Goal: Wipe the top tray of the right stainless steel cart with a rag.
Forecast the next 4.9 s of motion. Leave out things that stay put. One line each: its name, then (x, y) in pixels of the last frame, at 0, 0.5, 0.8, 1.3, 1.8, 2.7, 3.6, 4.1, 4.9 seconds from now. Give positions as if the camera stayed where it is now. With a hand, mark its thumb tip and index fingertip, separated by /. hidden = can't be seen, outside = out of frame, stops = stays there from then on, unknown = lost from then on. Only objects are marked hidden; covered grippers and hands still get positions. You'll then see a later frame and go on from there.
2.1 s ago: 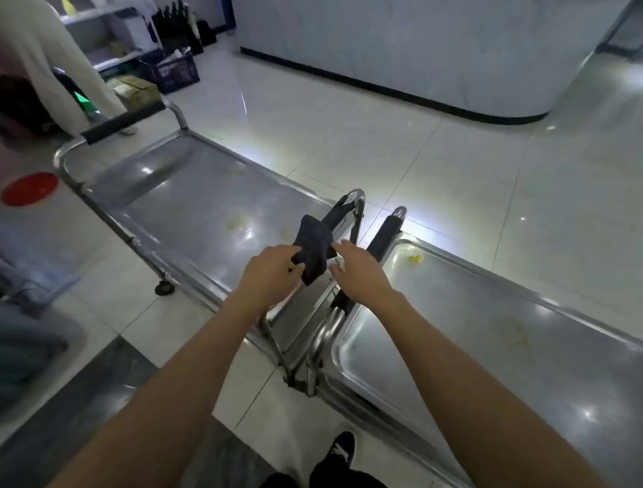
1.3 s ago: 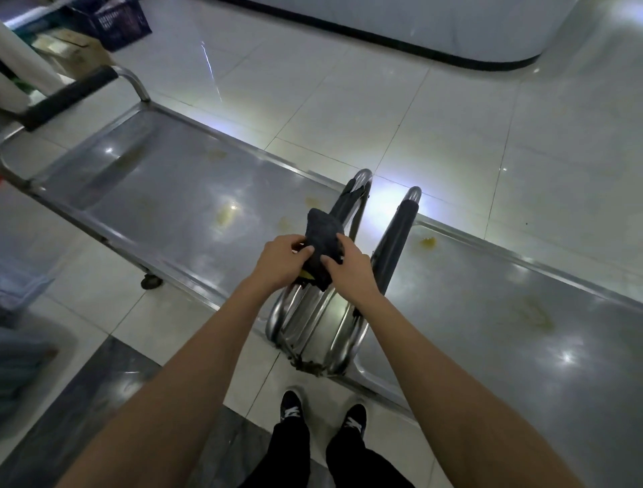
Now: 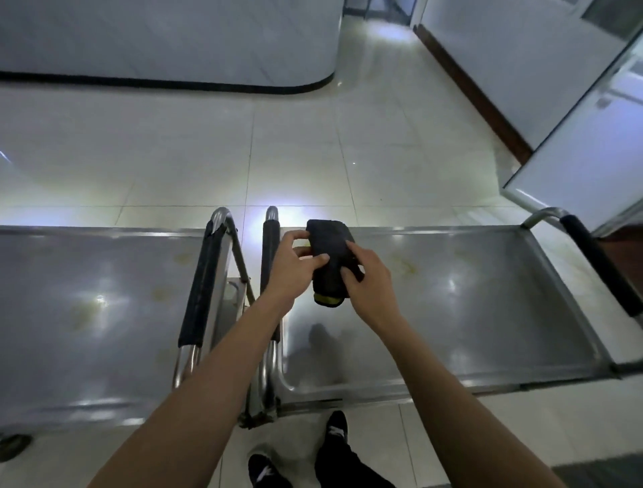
dark gray and yellow rag: (331, 261) (351, 257) (343, 259) (318, 236) (299, 246) (315, 247) (308, 244) (340, 245) (421, 246)
left hand: (325, 257)/(311, 234) (348, 253)/(338, 232) (337, 253)/(334, 237) (290, 243)/(289, 231) (281, 247)/(283, 240) (311, 277)/(306, 271) (314, 295)/(308, 279) (334, 294)/(322, 277) (336, 290)/(326, 272)
right hand: (346, 270)/(349, 243) (345, 271)/(362, 234) (342, 273)/(352, 242) (320, 245)/(329, 221) (298, 260)/(297, 241) (315, 260)/(308, 243) (301, 256)/(294, 243) (334, 256)/(329, 242) (411, 254)/(410, 240)

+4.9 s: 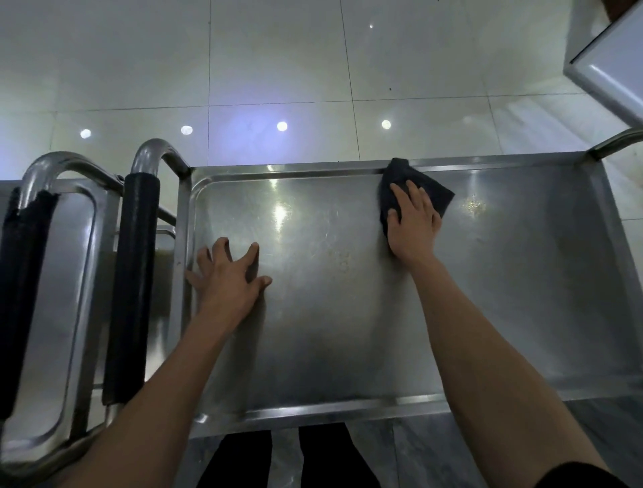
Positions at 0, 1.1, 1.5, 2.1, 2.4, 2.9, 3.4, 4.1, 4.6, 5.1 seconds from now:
dark gray and yellow rag: (412, 197) (310, 219) (403, 226) (271, 255) (211, 266) (270, 270) (405, 264) (273, 293) (241, 310) (401, 312)
left hand: (268, 276)/(256, 246) (248, 302)/(227, 269) (243, 311)/(229, 284) (235, 344)/(218, 313) (235, 350)/(214, 314) (247, 351)/(228, 320) (262, 353)/(245, 319) (249, 394)/(218, 350) (249, 399)/(226, 354) (279, 406)/(262, 364)
right hand: (394, 211)/(396, 186) (299, 238)/(292, 213) (387, 242)/(389, 215) (254, 276)/(248, 249) (201, 286)/(188, 263) (260, 287)/(252, 262) (393, 280)/(392, 253) (259, 314)/(251, 288) (234, 331)/(221, 307) (389, 331)/(383, 303)

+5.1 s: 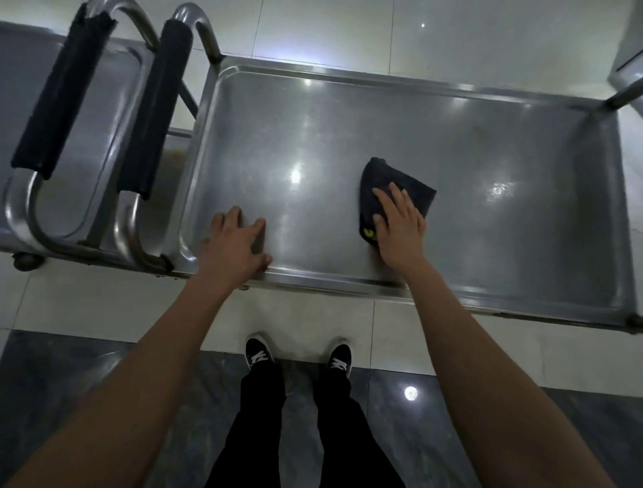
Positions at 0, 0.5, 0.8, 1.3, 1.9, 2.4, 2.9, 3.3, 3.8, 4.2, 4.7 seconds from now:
dark gray and yellow rag: (394, 198) (407, 210) (335, 208) (214, 208) (297, 230) (396, 242) (272, 243) (210, 239) (259, 245) (373, 255) (407, 257)
left hand: (268, 259)/(260, 223) (261, 268)/(246, 250) (242, 268)/(229, 257) (210, 285)/(206, 276) (215, 286)/(207, 275) (220, 291)/(213, 276) (203, 295)/(202, 278) (187, 300)/(194, 282) (210, 291)/(212, 275) (321, 283)/(322, 265) (372, 276)/(369, 264)
right hand: (379, 214)/(379, 189) (392, 225)/(393, 201) (320, 225)/(318, 200) (202, 229)/(191, 206) (290, 250)/(280, 226) (382, 260)/(379, 234) (258, 266)/(254, 239) (206, 263)/(197, 231) (254, 265)/(247, 237) (366, 275)/(362, 246) (401, 274)/(405, 250)

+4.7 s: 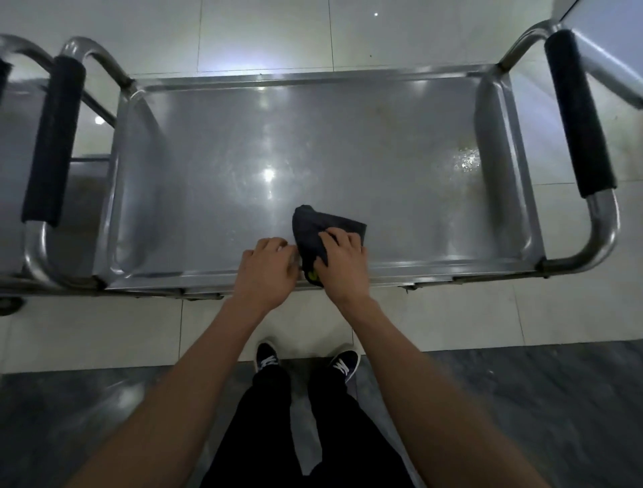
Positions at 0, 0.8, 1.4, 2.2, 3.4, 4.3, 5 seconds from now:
dark gray and yellow rag: (325, 240) (353, 107) (346, 100) (389, 92) (424, 107) (421, 135) (503, 148)
left hand: (291, 263)/(292, 252) (309, 141)/(309, 127) (319, 120)/(321, 107) (341, 128)/(333, 115) (344, 147)/(341, 124) (352, 172)/(333, 147) (351, 192)/(347, 165)
right hand: (321, 257)/(323, 234) (358, 110)/(364, 98) (335, 112)/(332, 91) (384, 101)/(380, 84) (413, 119)/(413, 99) (414, 147)/(410, 125) (496, 158)/(492, 135)

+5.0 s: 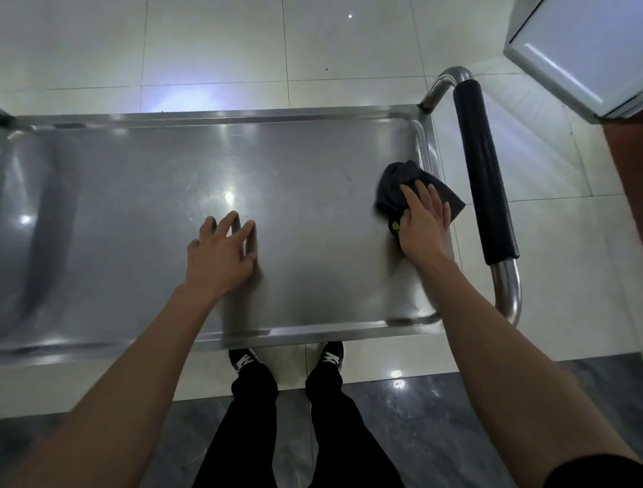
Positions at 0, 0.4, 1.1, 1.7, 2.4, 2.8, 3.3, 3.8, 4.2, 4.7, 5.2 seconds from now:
dark gray and yellow rag: (417, 202) (301, 224) (290, 242) (418, 262) (263, 288) (314, 300) (418, 301) (419, 297) (412, 269) (397, 177) (388, 131)
left hand: (251, 255)/(249, 223) (244, 275)/(230, 235) (237, 287)/(242, 259) (259, 304)/(256, 274) (228, 332)/(229, 297) (249, 340)/(232, 303) (293, 338)/(292, 306) (345, 279)/(343, 252) (342, 232)/(337, 212) (343, 217)/(338, 214) (343, 232)/(338, 206)
right hand: (410, 214)/(407, 187) (291, 247)/(284, 217) (284, 261)/(275, 234) (409, 275)/(407, 247) (250, 305)/(244, 284) (307, 316)/(300, 292) (409, 314)/(406, 288) (408, 308)/(407, 281) (401, 280)/(400, 257) (384, 189)/(382, 168) (375, 145)/(371, 126)

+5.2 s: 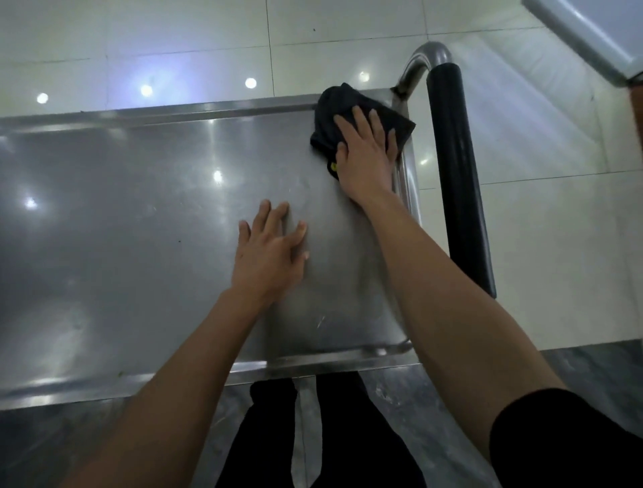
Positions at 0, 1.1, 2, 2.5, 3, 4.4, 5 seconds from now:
dark gray and yellow rag: (359, 127) (339, 275) (307, 183) (300, 329) (303, 266) (265, 337) (256, 243)
left hand: (305, 253)/(301, 220) (266, 280)/(268, 244) (252, 276)/(265, 234) (225, 278)/(245, 256) (235, 291)/(222, 233) (217, 296)/(200, 242) (195, 277)/(181, 236)
right hand: (343, 145)/(339, 120) (321, 292)/(323, 260) (293, 199)/(291, 169) (284, 347)/(288, 313) (288, 286)/(289, 253) (250, 357)/(253, 323) (242, 262)/(241, 232)

